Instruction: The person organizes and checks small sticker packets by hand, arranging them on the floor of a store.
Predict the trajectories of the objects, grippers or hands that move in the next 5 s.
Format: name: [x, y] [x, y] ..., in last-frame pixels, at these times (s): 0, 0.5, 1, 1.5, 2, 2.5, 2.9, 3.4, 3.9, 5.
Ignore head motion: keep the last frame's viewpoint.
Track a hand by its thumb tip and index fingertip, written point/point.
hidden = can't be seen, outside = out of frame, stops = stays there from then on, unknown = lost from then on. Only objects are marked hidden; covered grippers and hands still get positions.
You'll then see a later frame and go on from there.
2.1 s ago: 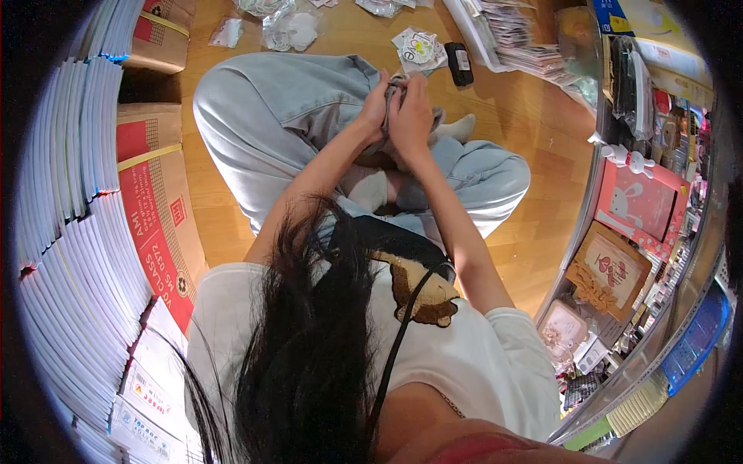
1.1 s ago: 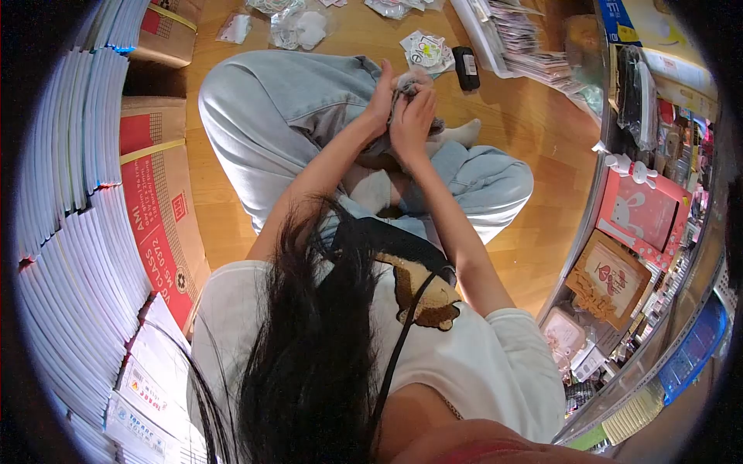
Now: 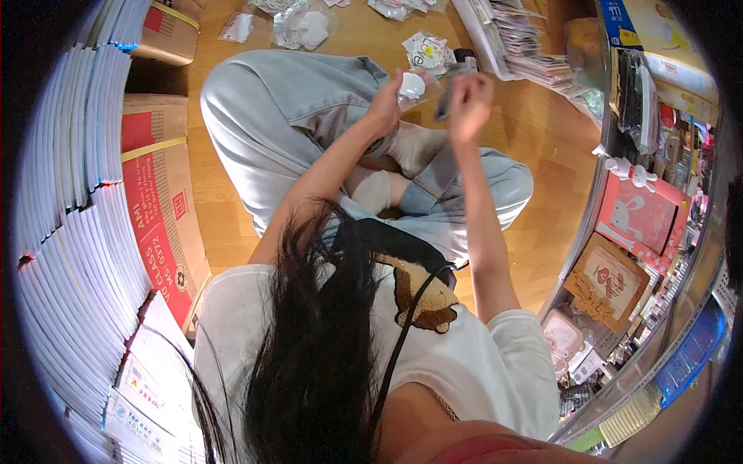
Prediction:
gray cleaning cloth: [450, 90] [431, 85] [401, 101] [449, 72] [418, 88] [453, 83] [425, 75] [421, 111] [473, 122] [465, 119]
clear packet of white-backed stickers: [414, 87] [417, 102] [427, 107] [437, 112] [413, 82] [417, 77] [421, 71] [426, 64] [431, 56] [400, 56]
left hand: [398, 65]/[427, 75] [404, 80]/[427, 99] [381, 68]/[413, 73] [426, 93]/[440, 106] [400, 68]/[425, 85] [396, 56]/[429, 67] [400, 64]/[431, 82] [397, 87]/[422, 103] [458, 74]/[462, 63] outside/[418, 1]
right hand: [455, 79]/[458, 75] [429, 65]/[439, 72] [398, 88]/[401, 70] [452, 56]/[458, 69] [412, 78]/[422, 73] [460, 61]/[469, 62] [432, 54]/[448, 58] [419, 100]/[434, 103] [488, 110]/[487, 120] [482, 108]/[475, 113]

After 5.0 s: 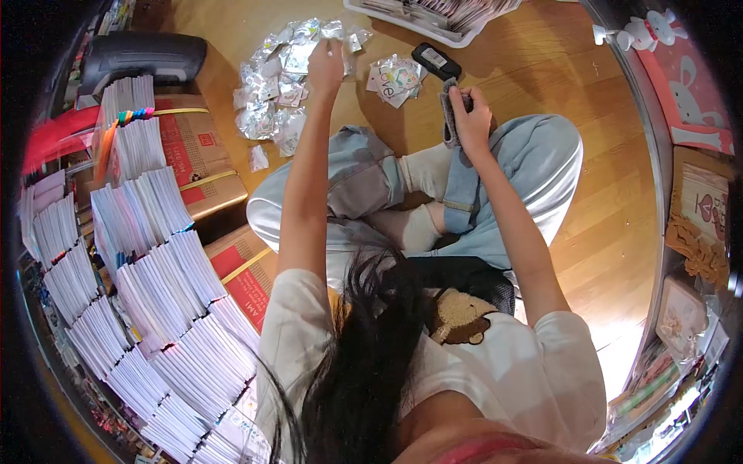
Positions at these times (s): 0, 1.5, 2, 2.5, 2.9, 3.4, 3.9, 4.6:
gray cleaning cloth: [450, 111] [374, 147] [367, 142] [355, 138] [340, 174] [346, 188] [360, 181] [351, 181]
clear packet of yellow and pastel stickers: [336, 42] [370, 158] [352, 164] [370, 172] [357, 170] [340, 168] [343, 170] [343, 162]
left hand: [339, 41]/[338, 49] [352, 149]/[377, 139] [323, 159]/[352, 144] [344, 162]/[372, 157] [319, 167]/[350, 156] [318, 173]/[350, 161] [323, 171]/[352, 160] [327, 169]/[355, 156]
right hand: [453, 90]/[458, 97] [380, 149]/[372, 127] [369, 135]/[357, 121] [355, 136]/[348, 124] [342, 172]/[325, 160] [349, 192]/[333, 179] [361, 175]/[351, 158] [357, 186]/[342, 168]

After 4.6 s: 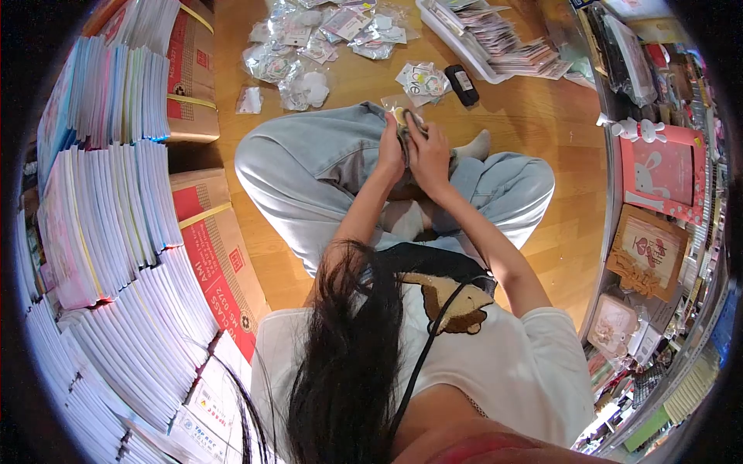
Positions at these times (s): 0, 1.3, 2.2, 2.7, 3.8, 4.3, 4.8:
gray cleaning cloth: [409, 132] [411, 113] [446, 100] [410, 115] [452, 113] [429, 117] [450, 160]
clear packet of yellow and pastel stickers: [399, 114] [398, 110] [404, 112] [399, 104] [398, 114] [413, 121] [446, 134]
left hand: [385, 113]/[409, 115] [391, 110]/[409, 110] [381, 107]/[402, 94] [397, 111]/[415, 112] [380, 106]/[406, 110] [413, 123]/[421, 126] [445, 151]/[456, 130]
right hand: [410, 139]/[407, 116] [414, 99]/[413, 90] [456, 88]/[455, 76] [401, 111]/[398, 94] [465, 91]/[467, 91] [430, 95]/[434, 95] [471, 118]/[440, 116]

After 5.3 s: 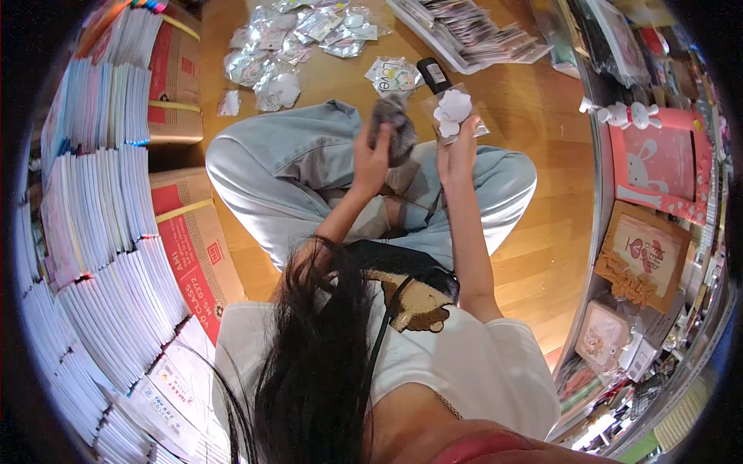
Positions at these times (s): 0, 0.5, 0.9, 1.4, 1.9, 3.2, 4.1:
gray cleaning cloth: [392, 128] [446, 126] [427, 111] [434, 134] [408, 123] [393, 146] [340, 128]
left hand: [392, 129]/[387, 115] [442, 124]/[453, 100] [434, 110]/[436, 93] [437, 140]/[442, 120] [409, 124]/[415, 115] [404, 160]/[399, 121] [339, 122]/[336, 117]
right hand: [478, 116]/[457, 100] [464, 122]/[442, 101] [449, 129]/[430, 108] [456, 152]/[430, 125] [415, 160]/[401, 142] [419, 135]/[388, 114] [352, 138]/[331, 130]

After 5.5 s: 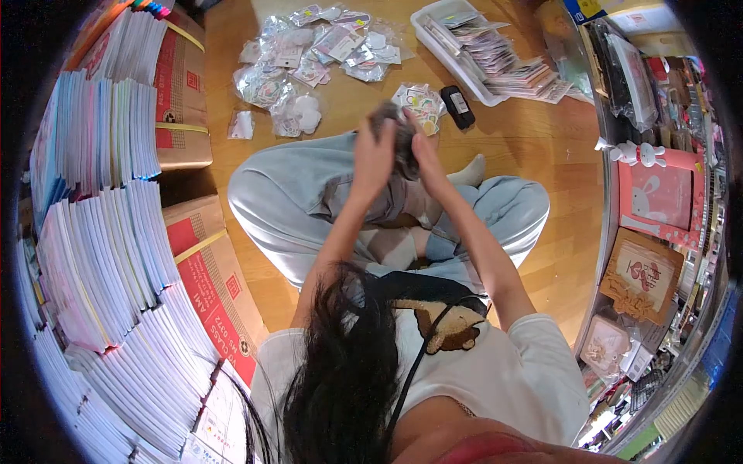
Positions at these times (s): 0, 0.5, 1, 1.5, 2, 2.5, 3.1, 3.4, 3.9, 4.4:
gray cleaning cloth: [397, 137] [433, 178] [449, 176] [409, 134] [401, 128] [409, 125] [390, 152] [411, 135] stops
clear packet of pink and white stickers: [301, 114] [302, 109] [342, 112] [407, 158] [406, 156] [404, 151] [392, 160] [407, 159] [419, 167] [409, 160]
left hand: [391, 119]/[377, 112] [317, 114]/[295, 101] [335, 111]/[352, 101] [395, 147]/[413, 150] [393, 144]/[408, 150] [387, 141]/[404, 145] [364, 143]/[395, 143] [375, 141]/[408, 146] [401, 151]/[420, 161] [391, 148]/[409, 150]
right hand: [412, 134]/[409, 114] [445, 164]/[428, 160] [462, 165]/[452, 153] [412, 129]/[418, 117] [402, 125]/[410, 115] [408, 121]/[406, 104] [386, 156]/[388, 136] [405, 136]/[403, 115] [403, 136]/[408, 118] [411, 134]/[409, 119]

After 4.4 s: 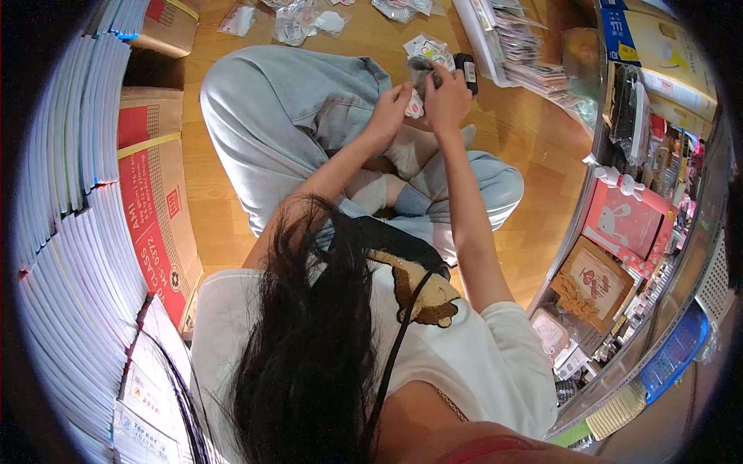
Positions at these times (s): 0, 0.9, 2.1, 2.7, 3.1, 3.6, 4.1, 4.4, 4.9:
gray cleaning cloth: [425, 79] [412, 102] [458, 74] [420, 85] [417, 102] [452, 85] [411, 86] [411, 82] [441, 96]
clear packet of pink and white stickers: [414, 102] [426, 82] [420, 87] [406, 98] [402, 90] [397, 81] [400, 71] [402, 72] [406, 74]
left hand: [409, 83]/[421, 93] [407, 88]/[419, 83] [409, 84]/[419, 75] [404, 86]/[415, 88] [405, 82]/[415, 80] [392, 75]/[402, 72] [402, 72]/[417, 82] [408, 75]/[415, 84] [401, 66]/[410, 60]
right hand: [430, 78]/[433, 63] [411, 106]/[415, 86] [454, 76]/[457, 64] [418, 77]/[424, 64] [417, 101]/[424, 83] [453, 82]/[462, 70] [404, 90]/[413, 73] [407, 81]/[416, 68] [436, 88]/[443, 85]

